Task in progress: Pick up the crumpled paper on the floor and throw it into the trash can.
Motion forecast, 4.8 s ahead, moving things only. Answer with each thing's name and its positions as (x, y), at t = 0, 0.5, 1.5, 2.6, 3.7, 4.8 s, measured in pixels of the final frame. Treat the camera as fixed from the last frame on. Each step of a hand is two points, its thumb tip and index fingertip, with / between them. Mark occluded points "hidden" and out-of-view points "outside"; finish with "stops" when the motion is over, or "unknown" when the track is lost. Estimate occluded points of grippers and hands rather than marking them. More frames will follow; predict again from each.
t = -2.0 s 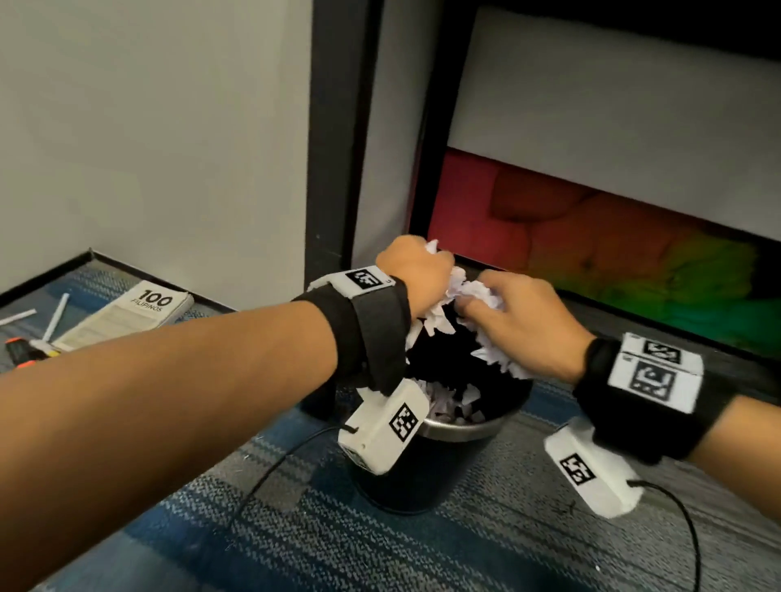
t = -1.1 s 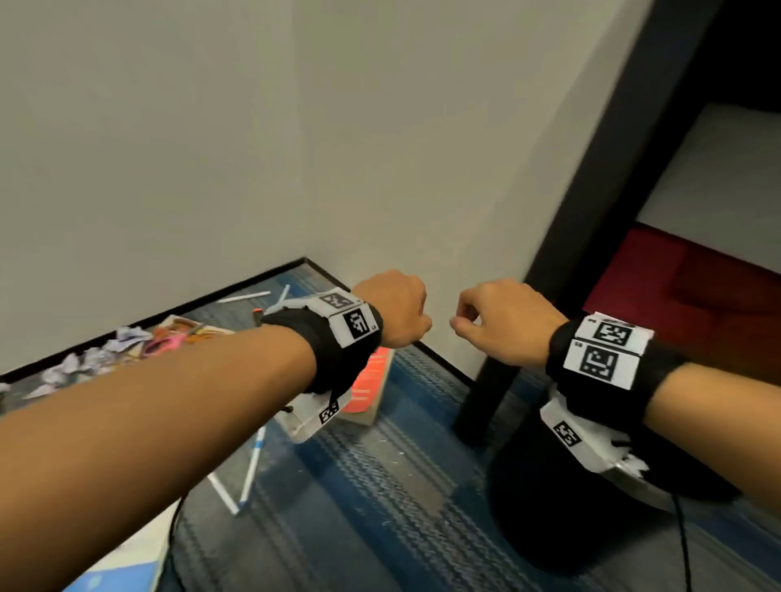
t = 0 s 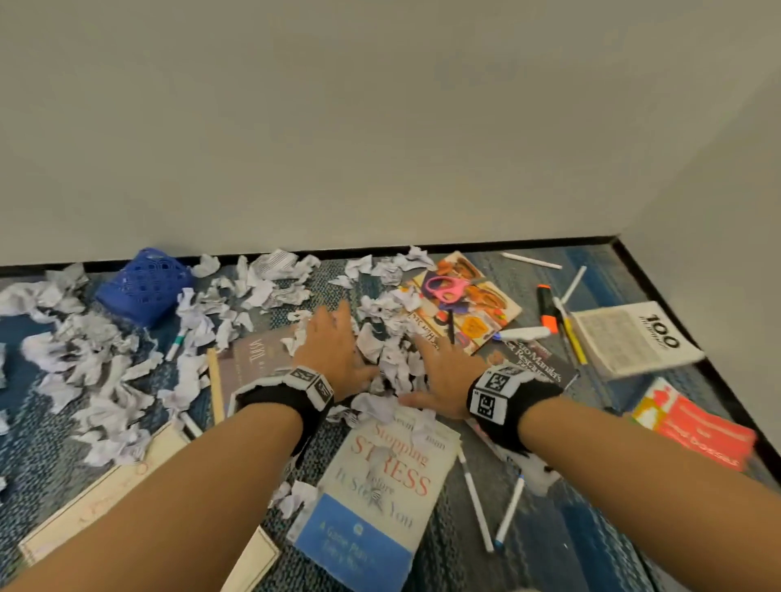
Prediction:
bunch of crumpled white paper: (388, 344) (373, 326) (421, 337) (421, 358) (422, 401) (320, 427)
black pen: hidden hidden (477, 278) (472, 356) stops
left hand: (382, 366)/(344, 299) (388, 369)/(352, 289) (418, 366)/(406, 297) (414, 338)/(394, 341) (404, 363)/(384, 376) (323, 371)/(295, 393)
right hand: (399, 397)/(411, 332) (402, 385)/(388, 367) (456, 268)/(474, 290) (489, 291)/(500, 321) (440, 390)/(438, 371) (354, 443)/(340, 403)

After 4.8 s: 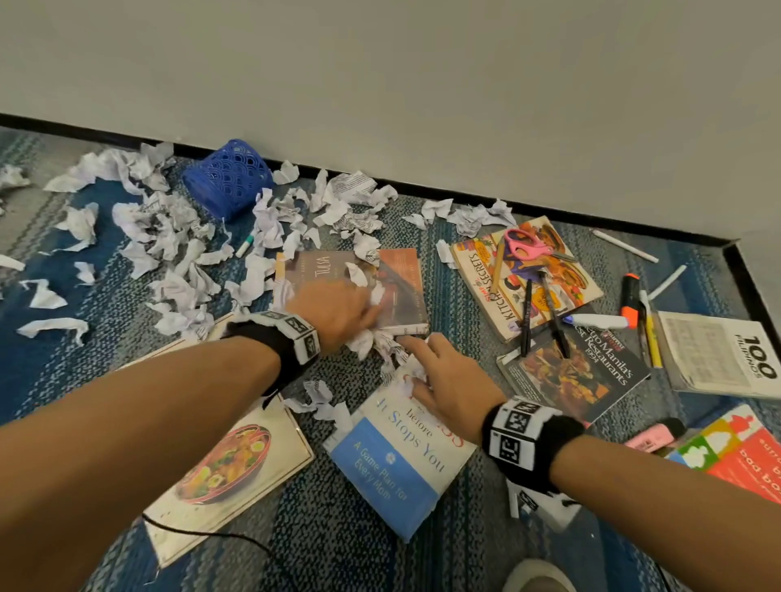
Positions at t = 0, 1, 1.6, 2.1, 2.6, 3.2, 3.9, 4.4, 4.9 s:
bunch of crumpled white paper: (384, 350) (420, 352) outside hidden hidden hidden hidden hidden hidden
left hand: (390, 300)/(357, 315) (364, 352)/(351, 344) outside unknown
right hand: (406, 378)/(399, 336) (433, 342)/(441, 333) outside unknown

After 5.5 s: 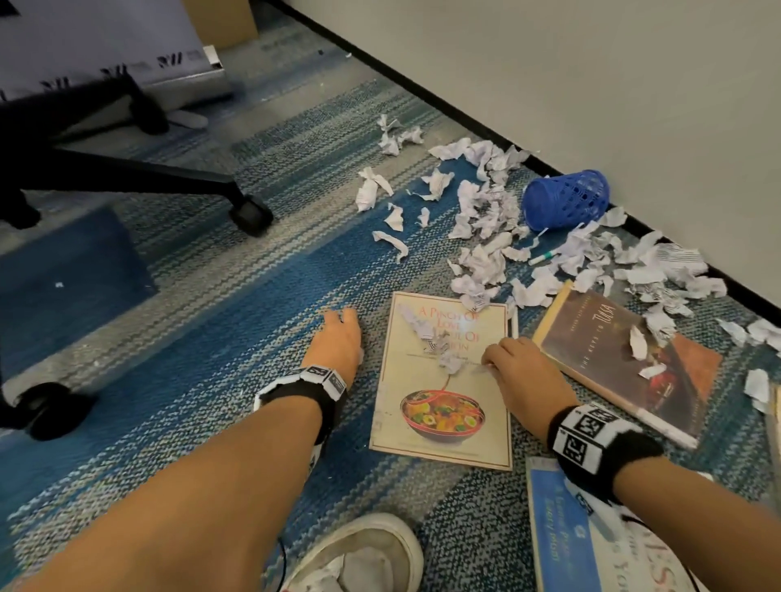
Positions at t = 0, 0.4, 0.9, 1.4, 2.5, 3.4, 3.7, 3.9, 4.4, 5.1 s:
bunch of crumpled white paper: (653, 271) (653, 271) (653, 271) (653, 271) (613, 262) outside outside outside hidden hidden
left hand: (352, 341)/(346, 320) (471, 333)/(435, 319) (516, 291)/(480, 304) (532, 285)/(513, 259) (610, 291)/(592, 248) outside outside unknown
right hand: (502, 382)/(489, 374) (548, 352)/(522, 349) (617, 334)/(636, 345) (606, 330)/(636, 305) (612, 287)/(647, 246) outside outside unknown

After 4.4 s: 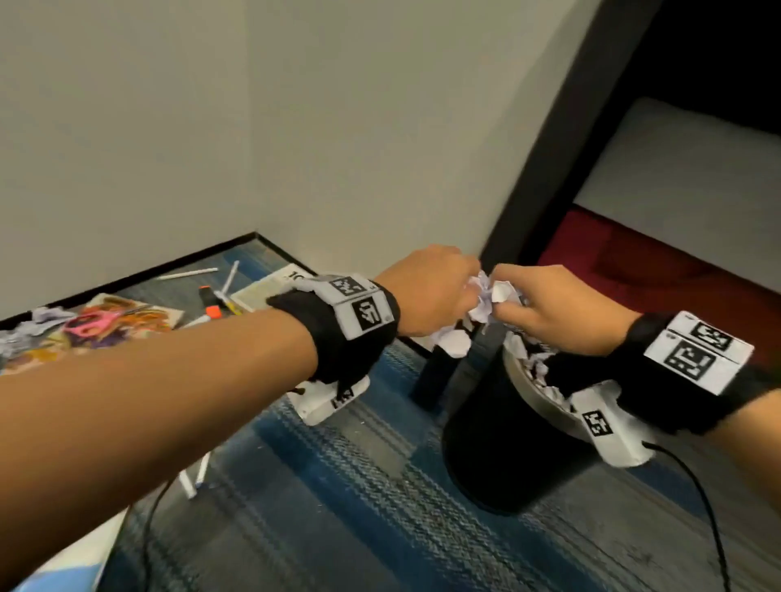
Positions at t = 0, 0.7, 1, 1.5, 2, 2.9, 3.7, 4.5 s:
bunch of crumpled white paper: (483, 303) (531, 382) (522, 386) (522, 386) hidden hidden hidden hidden
bunch of crumpled white paper: (34, 327) (34, 327) (34, 327) (34, 327) (34, 327) (34, 327) (11, 348) (49, 356)
left hand: (479, 285)/(466, 287) (573, 400)/(553, 364) (614, 360)/(590, 339) (481, 325)/(467, 318) (106, 355)/(104, 340) outside outside outside
right hand: (487, 308)/(501, 312) (573, 402)/(563, 369) (601, 354)/(590, 334) (503, 315)/(512, 316) (195, 316)/(205, 289) (11, 401)/outside outside/(7, 321) (42, 336)/(28, 324)

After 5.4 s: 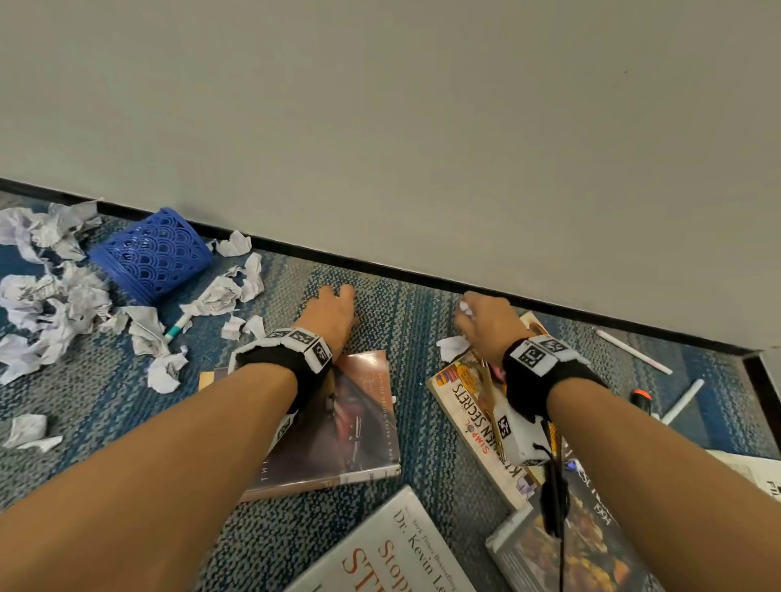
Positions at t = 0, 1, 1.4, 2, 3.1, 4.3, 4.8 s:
bunch of crumpled white paper: (463, 320) (411, 361) (413, 365) (280, 300) (228, 302) (266, 298) (266, 303)
left hand: (352, 318)/(340, 301) (243, 316)/(248, 324) (276, 327)/(253, 330) (162, 346)/(108, 376) (167, 320)/(161, 316) (109, 321)/(98, 341) (134, 338)/(128, 340)
right hand: (457, 313)/(465, 322) (403, 389)/(411, 384) (387, 387)/(399, 392) (244, 313)/(258, 296) (228, 308)/(234, 291) (239, 285)/(238, 266) (251, 285)/(251, 258)

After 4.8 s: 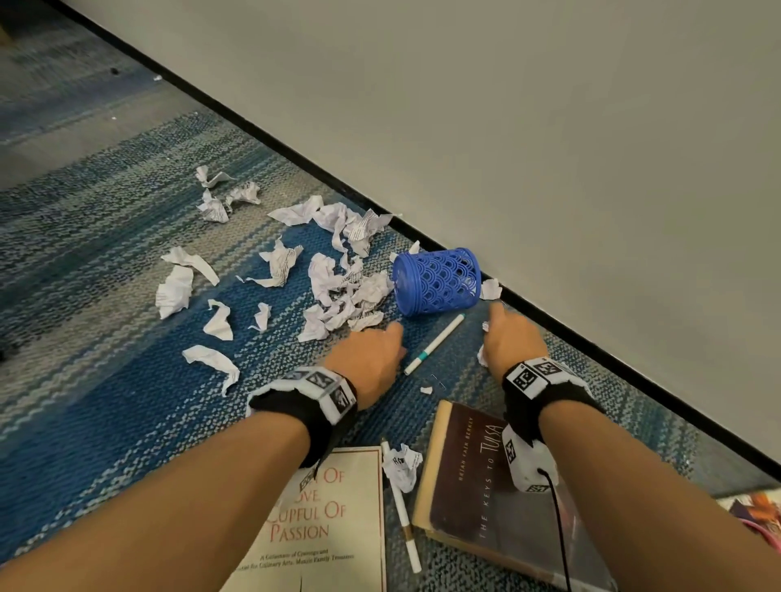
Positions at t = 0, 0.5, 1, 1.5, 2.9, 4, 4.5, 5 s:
bunch of crumpled white paper: (484, 348) (577, 435) (640, 584) outside hidden hidden hidden hidden
left hand: (406, 347)/(393, 344) (423, 385)/(429, 374) (404, 372)/(406, 363) (420, 437)/(424, 423) unknown
right hand: (492, 332)/(494, 305) (572, 410)/(582, 420) (627, 558)/(645, 581) (540, 564)/outside unknown

